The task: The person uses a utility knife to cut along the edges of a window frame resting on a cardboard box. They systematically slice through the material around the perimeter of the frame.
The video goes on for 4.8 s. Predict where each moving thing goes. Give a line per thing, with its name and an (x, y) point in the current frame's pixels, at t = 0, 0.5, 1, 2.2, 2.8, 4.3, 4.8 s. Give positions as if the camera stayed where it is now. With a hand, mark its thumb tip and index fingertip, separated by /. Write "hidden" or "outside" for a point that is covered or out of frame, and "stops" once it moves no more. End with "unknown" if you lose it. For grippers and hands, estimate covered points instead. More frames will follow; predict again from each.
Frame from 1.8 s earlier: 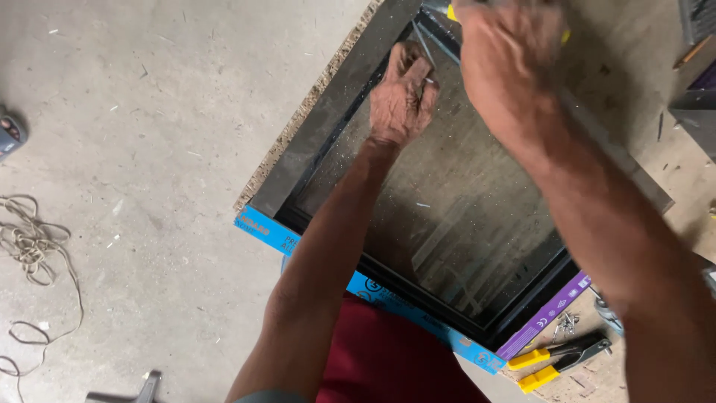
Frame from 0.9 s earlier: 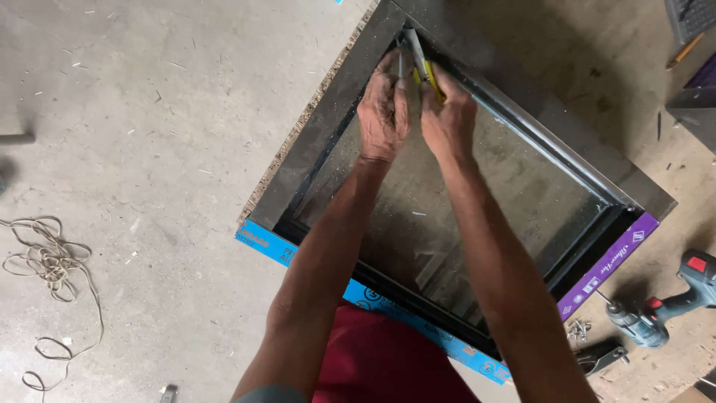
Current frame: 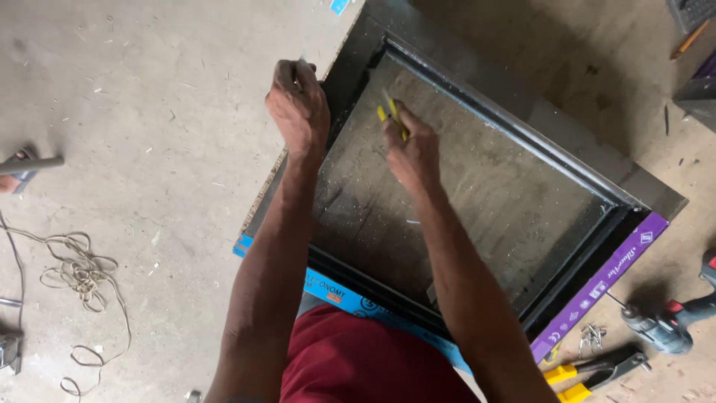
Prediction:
yellow utility knife: (394, 115) (388, 112) (431, 137) (456, 178) stops
aluminum window frame with glass pane: (450, 196) (450, 196) (465, 196) (448, 213) (471, 219) hidden (468, 214)
thin strip of trimmed sealant: (339, 58) (302, 57) hidden hidden hidden hidden hidden
left hand: (299, 61)/(310, 74) (303, 73)/(303, 68) (367, 64)/(375, 44) (376, 58)/(371, 52) (373, 78)/(376, 60) unknown
right hand: (390, 117)/(397, 95) (386, 120)/(392, 99) (431, 144)/(429, 125) (453, 184)/(460, 165) (455, 187)/(459, 166) (450, 191)/(453, 171) (452, 191)/(454, 171)

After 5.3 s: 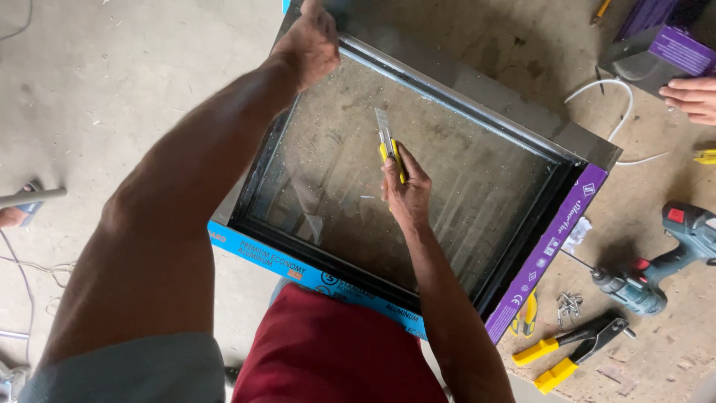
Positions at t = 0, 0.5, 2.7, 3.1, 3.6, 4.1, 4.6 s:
yellow utility knife: (389, 151) (384, 152) hidden (324, 98) (304, 144) (276, 221) (298, 175)
aluminum window frame with glass pane: (412, 181) (412, 181) (383, 167) (379, 165) (372, 168) (360, 175) (353, 169)

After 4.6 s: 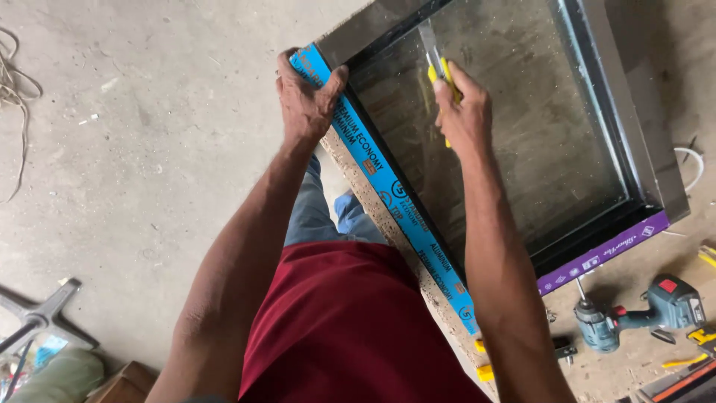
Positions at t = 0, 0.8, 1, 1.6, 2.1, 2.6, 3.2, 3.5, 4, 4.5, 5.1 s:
yellow utility knife: (440, 74) (510, 43) (525, 24) (515, 17) (458, 60) (407, 93) (383, 110) (377, 116) (453, 126) (544, 41) (518, 8)
aluminum window frame with glass pane: (492, 103) (494, 114) (495, 110) (497, 108) (494, 112) (491, 112) (489, 117) (489, 122) (501, 124) (524, 128) (526, 114)
left hand: (341, 71)/(306, 62) (339, 71)/(308, 68) (339, 72)/(307, 69) (338, 71)/(306, 68) (340, 68)/(306, 66) (345, 67)/(304, 60) (313, 59)/(306, 63) (314, 60)/(306, 63) (317, 57)/(307, 61) (356, 28)/(333, 23) (376, 32)/(352, 28)
right hand: (439, 84)/(443, 65) (514, 41)/(521, 27) (529, 19)/(537, 5) (515, 18)/(518, 3) (458, 66)/(469, 39) (407, 105)/(413, 77) (385, 127)/(386, 95) (382, 132)/(379, 99) (456, 135)/(449, 112) (542, 40)/(552, 20) (520, 7)/outside

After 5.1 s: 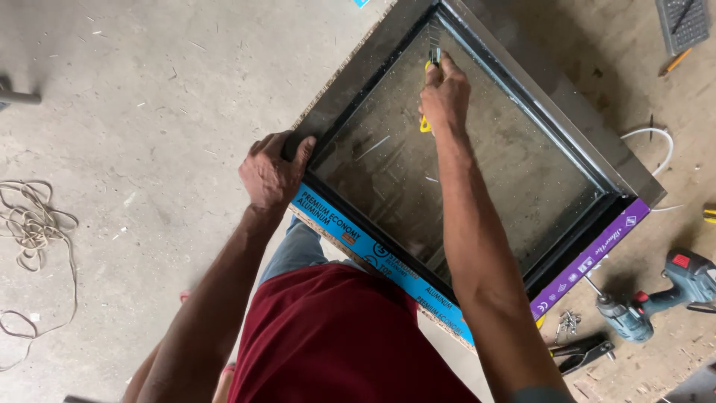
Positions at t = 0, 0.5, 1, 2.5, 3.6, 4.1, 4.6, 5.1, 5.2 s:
yellow utility knife: (433, 67) (422, 66) (434, 61) (348, 196) (432, 55) (421, 50) (412, 65) (385, 109) (379, 117)
left hand: (312, 139)/(296, 136) (312, 141)/(295, 136) (313, 138)/(297, 132) (311, 152)/(293, 152) (320, 145)/(306, 120) (319, 153)/(312, 104) stops
right hand: (433, 68)/(443, 50) (421, 68)/(432, 54) (432, 61)/(442, 36) (351, 204)/(337, 190) (421, 60)/(434, 38) (410, 48)/(419, 30) (401, 69)/(412, 48) (378, 113)/(388, 93) (374, 122)/(380, 102)

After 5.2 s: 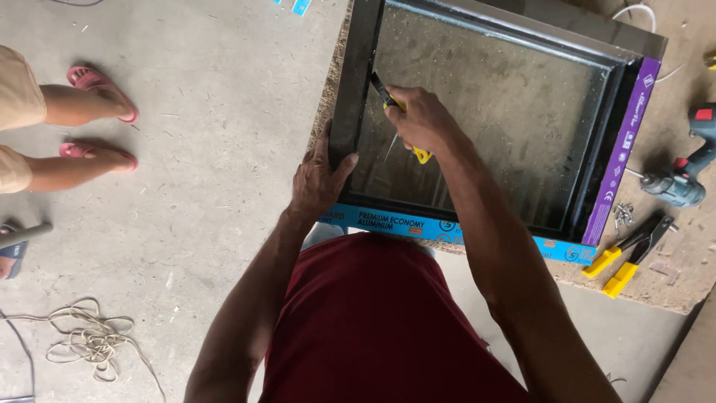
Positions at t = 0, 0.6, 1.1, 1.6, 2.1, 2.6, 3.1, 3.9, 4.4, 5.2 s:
yellow utility knife: (393, 104) (381, 155) (378, 183) (380, 210) (429, 133) (419, 42) (408, 29) (399, 57) (391, 122) (438, 93)
left hand: (355, 156)/(326, 120) (355, 155)/(328, 122) (356, 153)/(330, 120) (355, 152)/(329, 120) (362, 161)/(323, 123) (354, 166)/(327, 134) stops
right hand: (391, 110)/(387, 91) (380, 158)/(379, 138) (375, 185)/(370, 163) (370, 209)/(365, 196) (427, 143)/(422, 120) (415, 45)/(417, 24) (403, 34)/(407, 14) (392, 66)/(392, 48) (389, 123)/(390, 119) (434, 103)/(430, 80)

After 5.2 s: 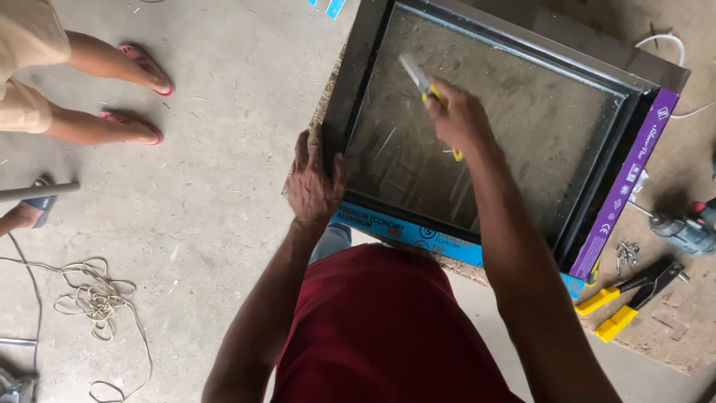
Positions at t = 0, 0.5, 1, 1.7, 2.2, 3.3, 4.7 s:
yellow utility knife: (432, 96) (419, 43) (409, 78) (392, 129) (381, 168) (425, 164) (381, 75)
left hand: (339, 157)/(317, 122) (346, 154)/(320, 121) (346, 152)/(322, 120) (338, 151)/(323, 122) (336, 150)/(320, 124) (363, 180)/(358, 183) (426, 242)/(401, 211)
right hand: (427, 105)/(427, 82) (418, 45)/(419, 25) (409, 81)/(407, 57) (393, 137)/(385, 114) (383, 176)/(375, 152) (423, 174)/(414, 154) (402, 65)/(371, 66)

